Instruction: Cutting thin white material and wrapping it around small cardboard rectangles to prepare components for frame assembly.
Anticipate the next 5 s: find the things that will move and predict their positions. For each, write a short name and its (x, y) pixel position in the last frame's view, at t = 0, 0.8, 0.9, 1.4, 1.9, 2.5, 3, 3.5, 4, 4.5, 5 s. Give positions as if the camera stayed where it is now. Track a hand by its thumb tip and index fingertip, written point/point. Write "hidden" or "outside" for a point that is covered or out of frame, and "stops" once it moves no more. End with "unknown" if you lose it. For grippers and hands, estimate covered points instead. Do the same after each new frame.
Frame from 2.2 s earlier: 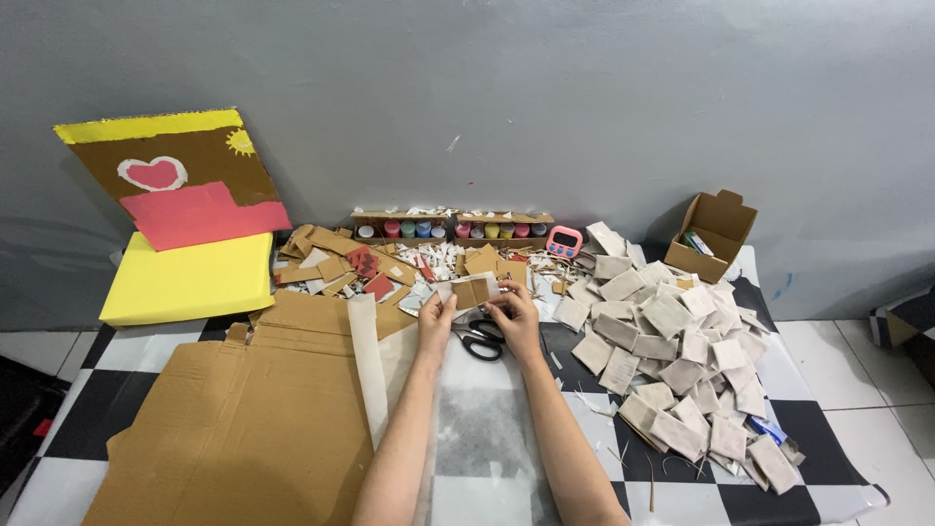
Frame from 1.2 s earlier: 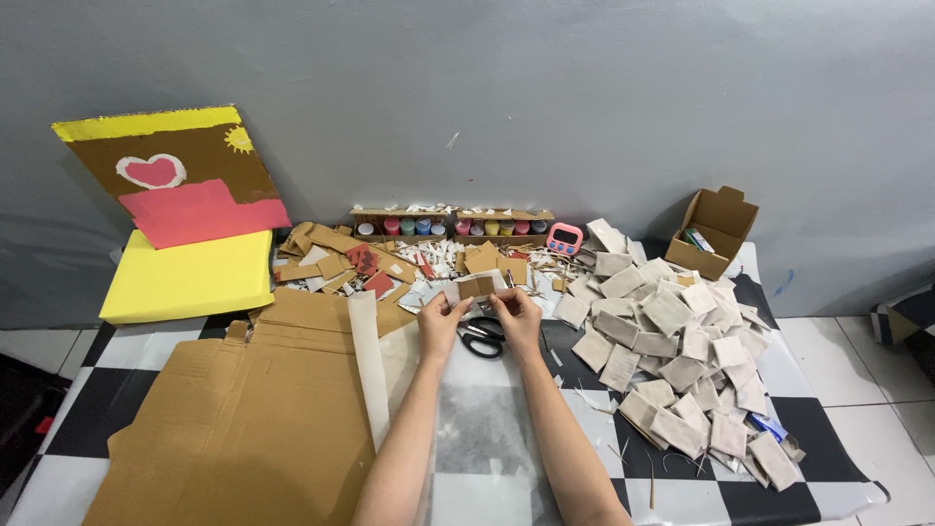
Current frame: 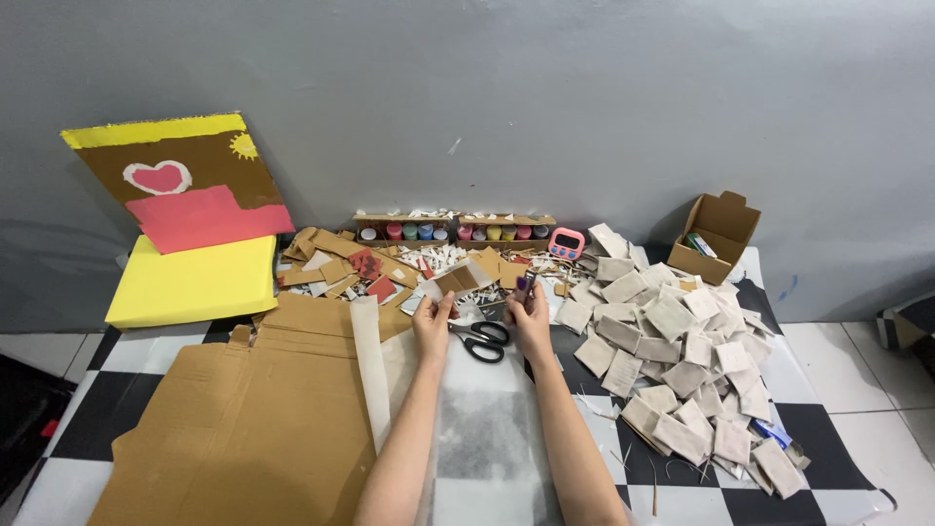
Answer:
small cardboard rectangle wrapped in white material: (457, 281) (475, 291) (477, 292) (477, 291) (476, 292) (474, 297) (475, 296) (469, 284) (458, 286) (456, 288) (463, 292)
small purple stapler: (526, 288) (477, 311) (477, 311) (479, 310) (476, 311) (480, 313) (480, 311) (490, 306) (521, 290) (519, 288) (522, 280)
left hand: (451, 293)/(450, 307) (464, 301)/(463, 313) (465, 301)/(464, 313) (468, 298)/(467, 309) (465, 297)/(465, 307) (487, 320)/(473, 297) (485, 310)/(476, 295) (465, 295)/(465, 293) (449, 297)/(428, 279) (450, 300)/(409, 272) (454, 297)/(428, 285)
right hand: (508, 296)/(517, 291) (471, 315)/(473, 302) (471, 312)/(472, 306) (478, 308)/(476, 305) (477, 308)/(475, 302) (473, 308)/(471, 307) (473, 303)/(473, 312) (487, 298)/(480, 296) (508, 307)/(543, 276) (502, 305)/(516, 277) (479, 311)/(482, 287)

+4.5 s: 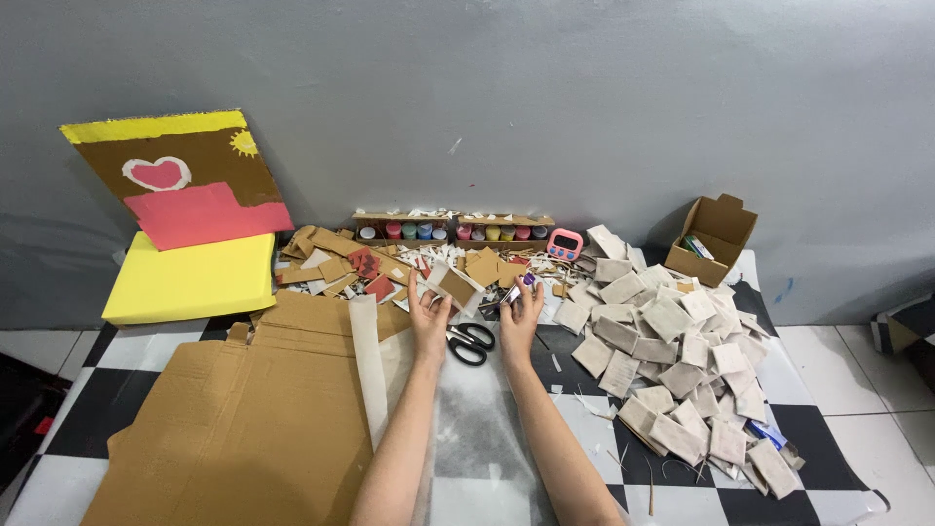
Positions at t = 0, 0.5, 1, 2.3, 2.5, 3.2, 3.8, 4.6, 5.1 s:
small cardboard rectangle wrapped in white material: (456, 288) (463, 291) (473, 284) (473, 279) (473, 279) (462, 276) (459, 274) (484, 286) (481, 286)
small purple stapler: (519, 288) (522, 280) (522, 280) (522, 280) (522, 280) (523, 285) (516, 289) (485, 311) (484, 311)
left hand: (450, 299)/(409, 271) (453, 296)/(428, 284) (452, 298)/(453, 290) (466, 299)/(452, 291) (465, 300)/(460, 291) (459, 296)/(455, 293) (454, 293)/(455, 299) (473, 300)/(472, 303) (472, 300)/(472, 308)
right hand: (501, 305)/(515, 277) (478, 311)/(482, 287) (486, 305)/(491, 293) (488, 298)/(492, 298) (492, 296)/(496, 296) (492, 306)/(505, 289) (500, 298)/(515, 276) (477, 314)/(475, 297) (479, 312)/(477, 303)

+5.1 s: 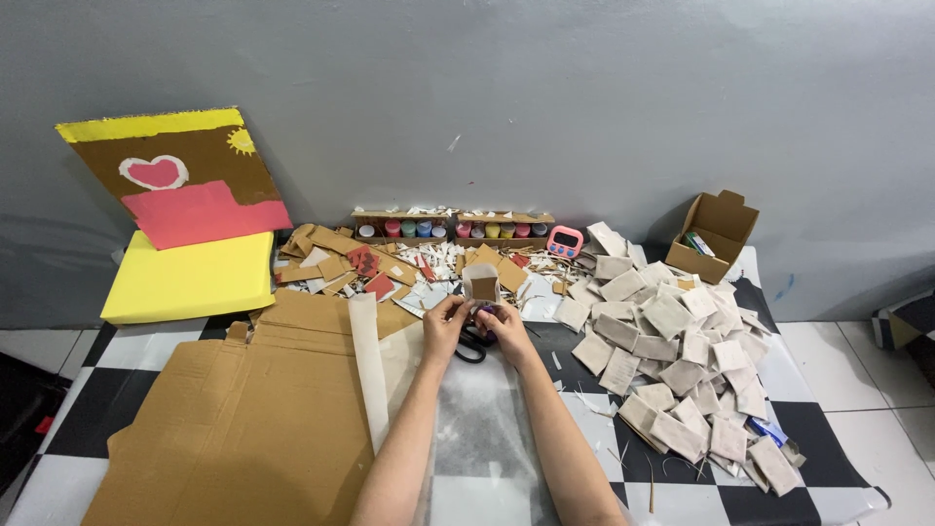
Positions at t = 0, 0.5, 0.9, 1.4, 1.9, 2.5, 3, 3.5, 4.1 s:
small cardboard rectangle wrapped in white material: (481, 285) (480, 285) (480, 286) (476, 293) (476, 293) (447, 283) (456, 281) (473, 292) (465, 296)
small purple stapler: (484, 310) (482, 309) (483, 309) (485, 312) (485, 313) (504, 293) (517, 287) stops
left hand: (472, 299)/(472, 307) (470, 299)/(469, 309) (472, 300)/(471, 310) (495, 328)/(481, 309) (496, 321)/(485, 303) (449, 297)/(446, 282) (457, 299)/(439, 275) (464, 303)/(449, 283) (463, 302)/(440, 276)
right hand: (479, 311)/(477, 302) (478, 314)/(474, 299) (478, 312)/(473, 301) (473, 311)/(477, 315) (470, 309)/(475, 316) (487, 302)/(518, 269) (506, 296)/(511, 271) (494, 297)/(491, 288) (480, 303)/(480, 293)

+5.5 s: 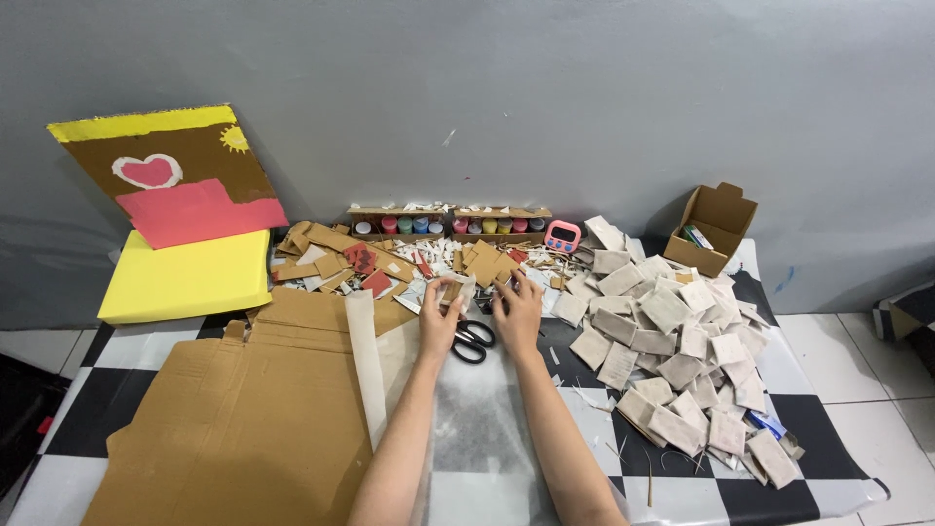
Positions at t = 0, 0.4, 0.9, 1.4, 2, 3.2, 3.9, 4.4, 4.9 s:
small cardboard rectangle wrapped in white material: (456, 292) (455, 292) (453, 289) (458, 290) (470, 298) (472, 296) (453, 294) (449, 286) (437, 279)
black-handled scissors: (469, 340) (469, 340) (469, 340) (469, 340) (469, 340) (469, 340) (469, 340) (458, 336) (478, 313)
small purple stapler: (513, 282) (518, 287) (520, 273) (489, 298) (484, 311) (485, 309) (501, 302) (523, 311) (523, 311)
left hand: (462, 298)/(453, 280) (457, 296)/(447, 278) (454, 295)/(444, 274) (461, 299)/(456, 276) (471, 307)/(477, 281) (472, 311)/(465, 273) (445, 301)/(451, 295) (434, 296)/(443, 279) (432, 285)/(432, 276)
right hand: (497, 296)/(494, 283) (510, 302)/(514, 300) (519, 285)/(530, 262) (483, 308)/(483, 290) (477, 319)/(475, 301) (475, 313)/(479, 314) (502, 310)/(513, 290) (464, 349)/(472, 334) (487, 328)/(496, 321)

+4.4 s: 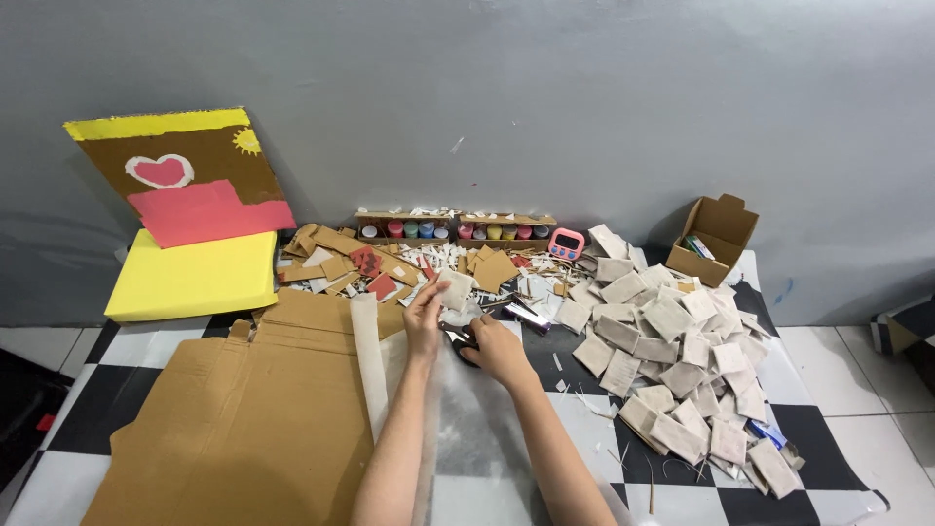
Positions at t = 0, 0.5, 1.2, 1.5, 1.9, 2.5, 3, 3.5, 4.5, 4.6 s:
small cardboard rectangle wrapped in white material: (453, 289) (442, 282) (451, 282) (455, 281) (455, 281) (453, 280) (452, 281) (453, 290) (433, 275) (441, 273)
black-handled scissors: (462, 339) (482, 317) (489, 333) (490, 332) (490, 330) (487, 328) (487, 327) (491, 323) (497, 320) (489, 325)
left hand: (438, 299)/(447, 283) (437, 288)/(437, 279) (451, 291)/(440, 280) (455, 291)/(445, 281) (455, 293)/(445, 282) (453, 290)/(442, 280) (450, 290)/(440, 280) stops
right hand: (466, 353)/(474, 338) (489, 332)/(498, 325) (486, 355)/(481, 349) (484, 351)/(482, 349) (484, 343)/(483, 349) (480, 342)/(484, 350) (477, 342)/(484, 352) (479, 334)/(484, 347) (489, 330)/(478, 328) (480, 337)/(474, 334)

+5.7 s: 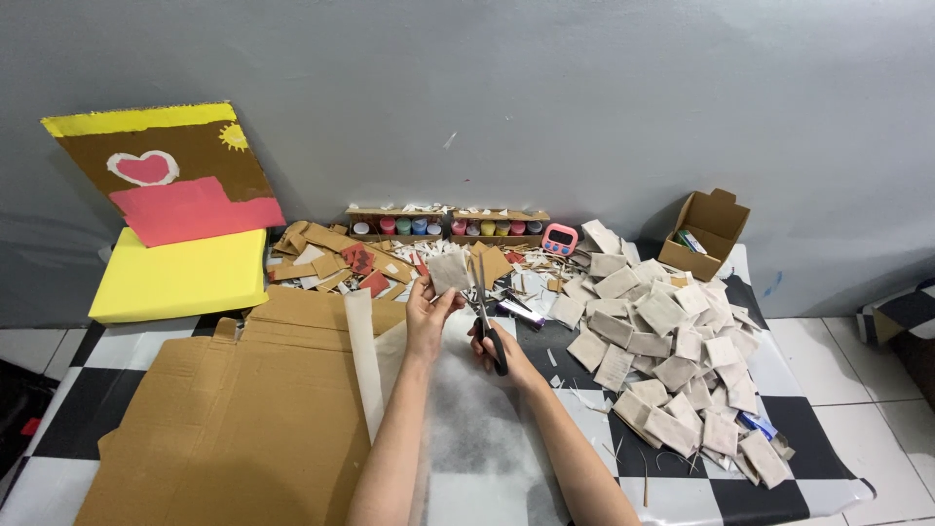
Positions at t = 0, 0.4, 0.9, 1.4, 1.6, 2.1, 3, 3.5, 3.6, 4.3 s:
small cardboard rectangle wrapped in white material: (449, 273) (454, 273) (452, 274) (451, 274) (450, 275) (507, 301) hidden hidden hidden hidden
black-handled scissors: (485, 323) (485, 326) (483, 323) (483, 322) (481, 323) (486, 335) (493, 316) (533, 322) (544, 327) (565, 341)
large thin translucent white sheet: (460, 413) (460, 413) (460, 413) (460, 413) (460, 413) (460, 413) (460, 413) (469, 430) (476, 427) (500, 425)
left hand: (452, 289)/(442, 278) (455, 291)/(444, 279) (454, 290)/(444, 279) (455, 291)/(445, 279) (455, 291)/(445, 278) (495, 320)/(493, 287) (623, 323)/(628, 285) (376, 351)/(384, 330) (381, 342)/(385, 311) (444, 342)/(436, 305)
right hand: (480, 334)/(469, 337) (477, 338)/(468, 340) (476, 336)/(472, 346) (472, 336)/(475, 348) (470, 337)/(476, 349) (484, 325)/(485, 327) (491, 325)/(493, 318) (526, 322)/(522, 323) (538, 335)/(533, 332) (559, 361)/(558, 351)

